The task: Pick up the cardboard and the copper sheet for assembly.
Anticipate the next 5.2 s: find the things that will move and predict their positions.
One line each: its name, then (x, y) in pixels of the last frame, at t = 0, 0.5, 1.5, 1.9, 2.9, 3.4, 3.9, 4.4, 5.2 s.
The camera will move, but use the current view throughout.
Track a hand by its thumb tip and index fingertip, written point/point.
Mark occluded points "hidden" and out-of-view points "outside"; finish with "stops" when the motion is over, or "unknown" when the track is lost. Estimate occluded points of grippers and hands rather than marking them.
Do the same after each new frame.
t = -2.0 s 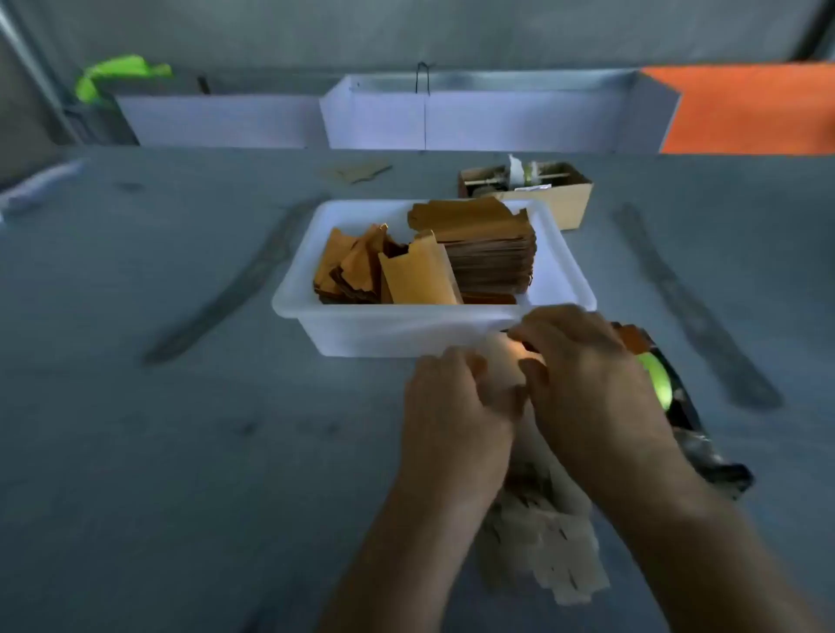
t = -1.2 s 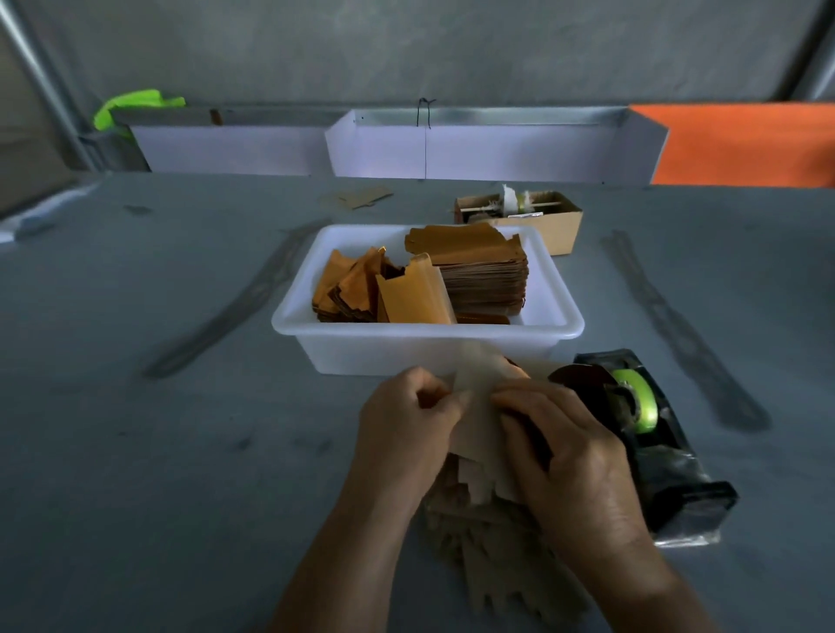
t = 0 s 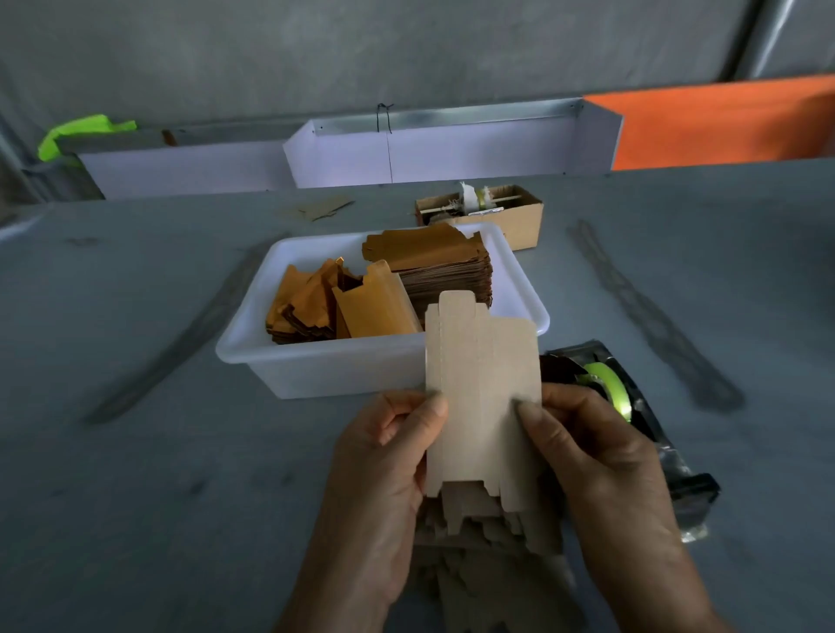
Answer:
copper-faced cardboard box blank: (481, 398) (477, 410) (469, 417) (501, 455) (541, 445) (555, 514) (581, 500) (573, 484) (621, 499)
left hand: (446, 405)/(455, 405) (503, 396)/(479, 375) (497, 418)/(516, 410) (501, 429)/(533, 433) (541, 461)/(544, 459) (542, 522)/(526, 495) (548, 474)/(561, 495) (546, 468)/(567, 494) (584, 475)/(605, 500)
right hand: (531, 416)/(516, 399) (539, 415)/(521, 393) (467, 461)/(486, 407) (532, 486)/(523, 422) (508, 448)/(486, 458) (569, 459)/(515, 441) (687, 479)/(676, 487) (669, 473)/(664, 485) (643, 459)/(622, 477)

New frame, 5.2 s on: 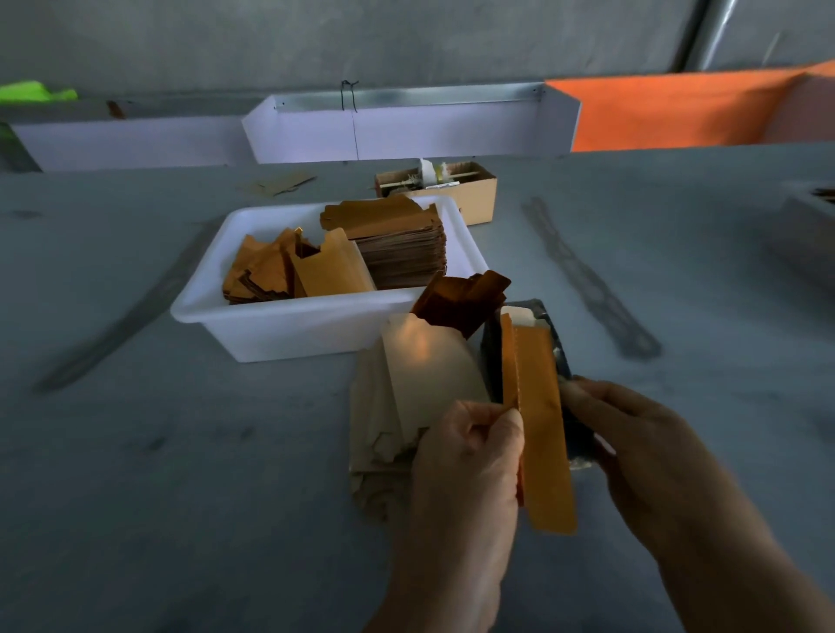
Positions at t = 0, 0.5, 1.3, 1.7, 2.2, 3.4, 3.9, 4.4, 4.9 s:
copper-faced cardboard box blank: (538, 418) (536, 428) (570, 425) (565, 421) (544, 432) (541, 442) (539, 406) (545, 436) (600, 355)
left hand: (510, 401)/(524, 419) (509, 413)/(522, 434) (546, 415)/(554, 431) (542, 407)/(549, 423) (538, 401)/(542, 415) (537, 415)/(553, 444) (533, 424)/(532, 434) (539, 416)/(536, 454) (533, 420)/(552, 429)
right hand: (562, 390)/(541, 402) (558, 430)/(553, 453) (551, 434)/(548, 445) (573, 433)/(568, 450) (589, 460)/(543, 430) (519, 429)/(554, 410) (506, 445)/(562, 430) (531, 466)/(523, 442) (641, 377)/(595, 327)

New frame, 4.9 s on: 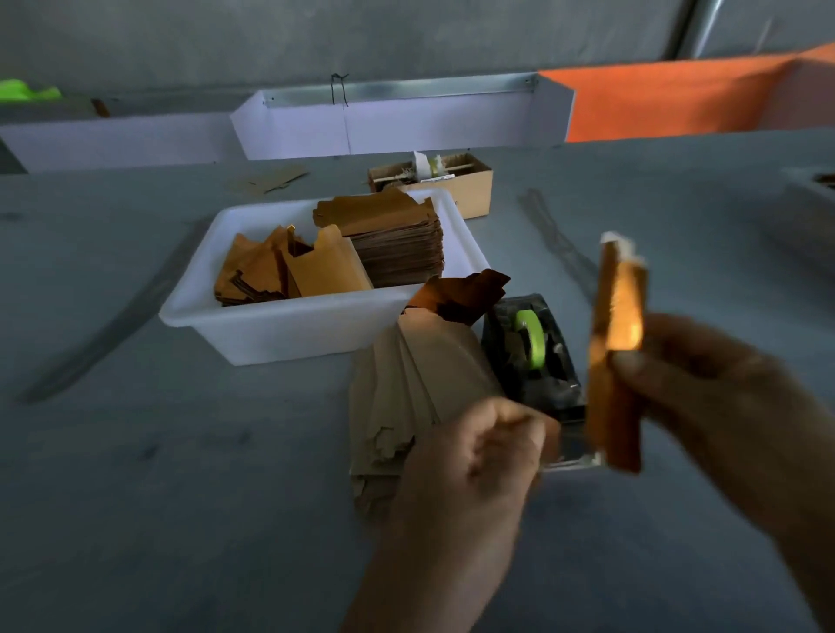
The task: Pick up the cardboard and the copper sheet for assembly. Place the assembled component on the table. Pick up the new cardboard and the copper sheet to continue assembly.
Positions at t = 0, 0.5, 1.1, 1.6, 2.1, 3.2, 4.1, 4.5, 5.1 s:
copper-faced cardboard box blank: (457, 295) (457, 295) (448, 286) (465, 397) (461, 411) (500, 453) (516, 373) (508, 366) (495, 399)
left hand: (541, 421)/(562, 429) (448, 358)/(388, 344) (443, 348)/(430, 339) (467, 373)/(475, 355) (489, 402)/(485, 379) (504, 431)/(525, 404) (501, 439)/(489, 390) (524, 409)/(500, 400) (478, 373)/(485, 374)
right hand: (660, 376)/(605, 323) (622, 353)/(636, 333) (499, 266)/(490, 270) (587, 427)/(531, 372) (501, 402)/(510, 389) (504, 415)/(483, 399) (492, 381)/(485, 378) (478, 347)/(467, 377) (525, 307)/(505, 334)

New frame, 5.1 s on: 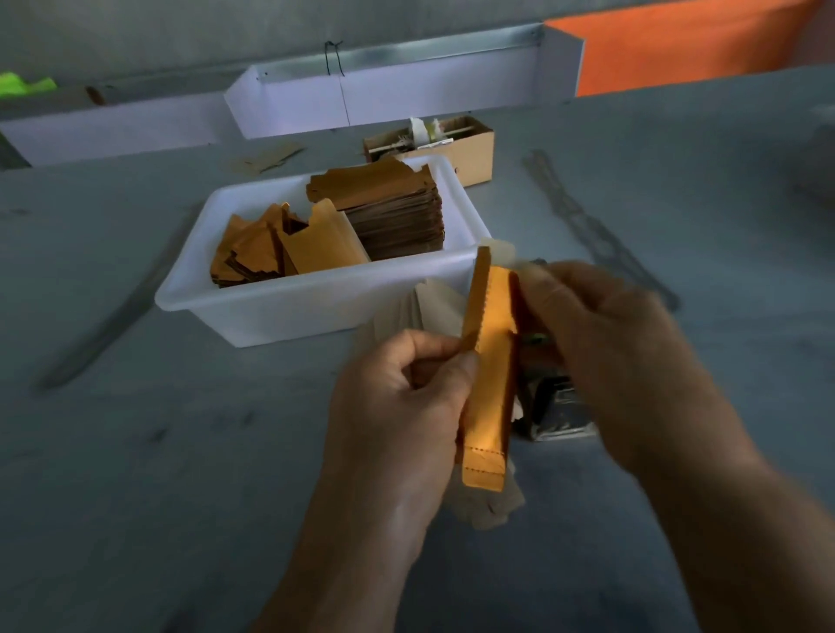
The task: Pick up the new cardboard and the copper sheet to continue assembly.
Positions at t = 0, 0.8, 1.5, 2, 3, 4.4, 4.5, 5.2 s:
copper-faced cardboard box blank: (489, 368) (552, 382) (558, 378) (581, 383) (570, 404) (649, 344) (670, 324) (629, 351)
copper-faced cardboard box blank: (442, 311) (442, 311) (442, 311) (442, 311) (442, 311) (442, 311) (467, 345) (444, 336)
left hand: (472, 342)/(479, 343) (528, 364)/(535, 375) (535, 367)/(536, 379) (562, 367)/(566, 372) (561, 396)/(576, 390) (489, 334)/(487, 349) (477, 318)/(427, 312) (413, 349)/(406, 362)
right hand: (521, 270)/(501, 300) (546, 356)/(545, 367) (567, 388)/(572, 412) (570, 386)/(572, 407) (553, 390)/(587, 362) (622, 332)/(628, 289) (658, 296)/(648, 256) (636, 309)/(643, 294)

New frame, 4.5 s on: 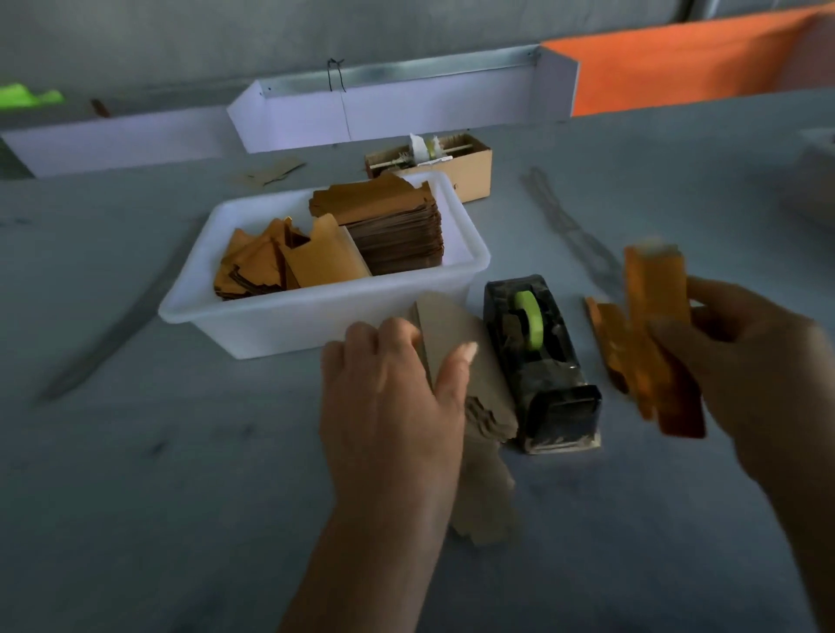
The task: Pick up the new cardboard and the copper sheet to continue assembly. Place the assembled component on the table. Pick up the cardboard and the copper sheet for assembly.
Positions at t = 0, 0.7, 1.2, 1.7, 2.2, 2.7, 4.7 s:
copper-faced cardboard box blank: (663, 342) (626, 368) stops
copper-faced cardboard box blank: (467, 359) (441, 349) (476, 353) (469, 371) (466, 369) (471, 373) (537, 370)
left hand: (477, 333)/(428, 327) (415, 364)/(407, 376) (427, 388)/(427, 367) (467, 388)/(441, 386) (469, 383)/(456, 360) (494, 362)/(481, 361) (551, 457)/(540, 404)
right hand: (652, 314)/(642, 275) (631, 325)/(638, 311) (517, 387)/(534, 346) (506, 407)/(498, 402) (508, 397)/(497, 394) (508, 405)/(500, 392) (500, 362)/(494, 387)

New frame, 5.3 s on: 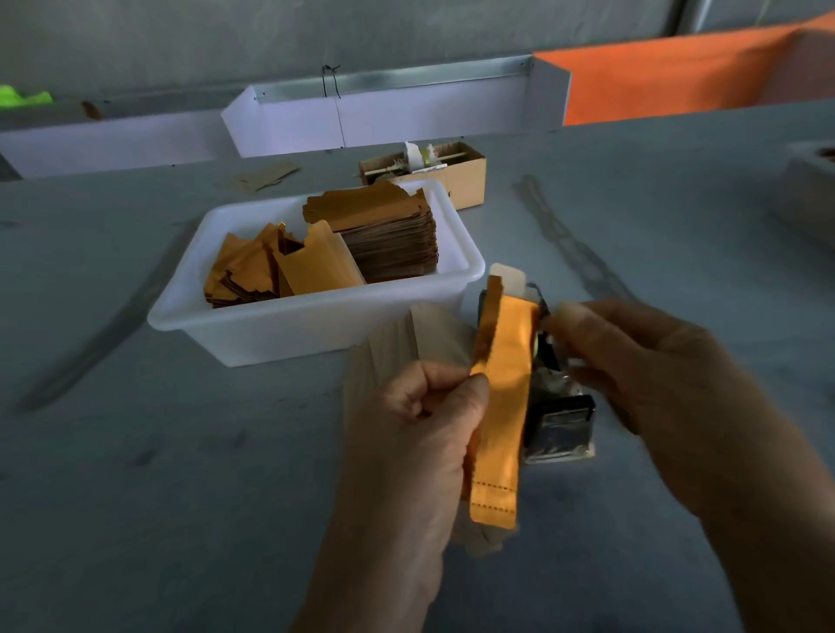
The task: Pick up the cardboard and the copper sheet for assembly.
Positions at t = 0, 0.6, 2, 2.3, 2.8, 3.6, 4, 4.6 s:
copper-faced cardboard box blank: (501, 398) (492, 400) (579, 415) (568, 413) (568, 429) (564, 419) (565, 417) (565, 425)
left hand: (489, 371)/(499, 388) (477, 373)/(489, 394) (565, 386)/(572, 401) (556, 398)/(565, 410) (570, 423)/(591, 430) (548, 411)/(575, 434) (555, 413)/(577, 428) (557, 424)/(555, 425)
right hand: (554, 313)/(537, 330) (542, 384)/(541, 396) (571, 419)/(573, 433) (639, 435)/(624, 420) (539, 441)/(564, 378) (542, 445)/(580, 420) (533, 444)/(581, 418) (561, 453)/(539, 431)

